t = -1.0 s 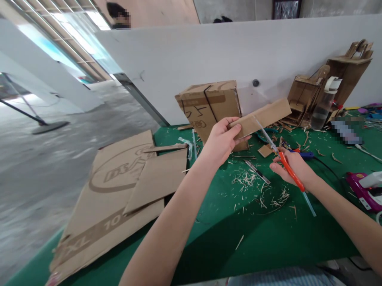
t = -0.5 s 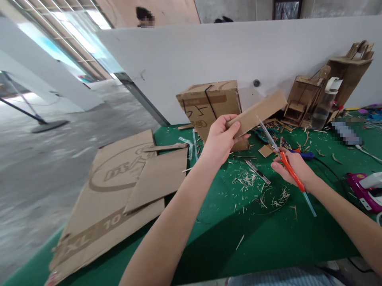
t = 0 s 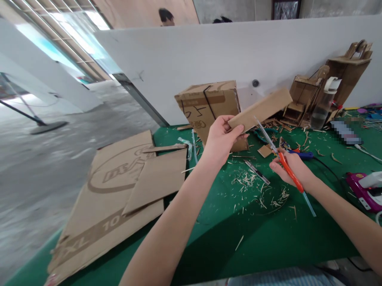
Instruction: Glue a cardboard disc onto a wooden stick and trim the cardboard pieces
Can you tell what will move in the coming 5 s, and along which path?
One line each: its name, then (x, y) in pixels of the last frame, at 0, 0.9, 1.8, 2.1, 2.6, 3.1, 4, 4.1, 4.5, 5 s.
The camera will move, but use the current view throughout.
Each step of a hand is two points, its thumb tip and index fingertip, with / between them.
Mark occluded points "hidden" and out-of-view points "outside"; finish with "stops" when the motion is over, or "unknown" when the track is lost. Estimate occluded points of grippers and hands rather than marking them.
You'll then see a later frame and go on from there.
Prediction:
orange-handled scissors: (281, 156) (280, 157) (280, 157) (280, 157) (279, 158) (270, 171) (278, 158) (278, 157) (278, 158) (281, 154)
brown cardboard strip: (260, 112) (262, 119) (264, 118) (263, 120) (265, 127) (238, 150) (241, 161) (242, 160) (245, 158) (268, 151)
left hand: (245, 127)/(238, 121) (247, 131)/(246, 133) (250, 132)/(251, 133) (250, 133)/(250, 137) (253, 139)/(250, 144) (242, 153)/(231, 158) (241, 158)/(241, 157) (244, 159)/(243, 155) (248, 161)/(244, 156) (270, 153)/(272, 135)
right hand: (269, 164)/(272, 159) (269, 162)/(272, 164) (270, 159)/(273, 164) (271, 158)/(275, 167) (269, 158)/(275, 169) (260, 168)/(270, 185) (270, 156)/(269, 167) (271, 155)/(269, 167) (271, 156)/(269, 167) (265, 162)/(270, 165)

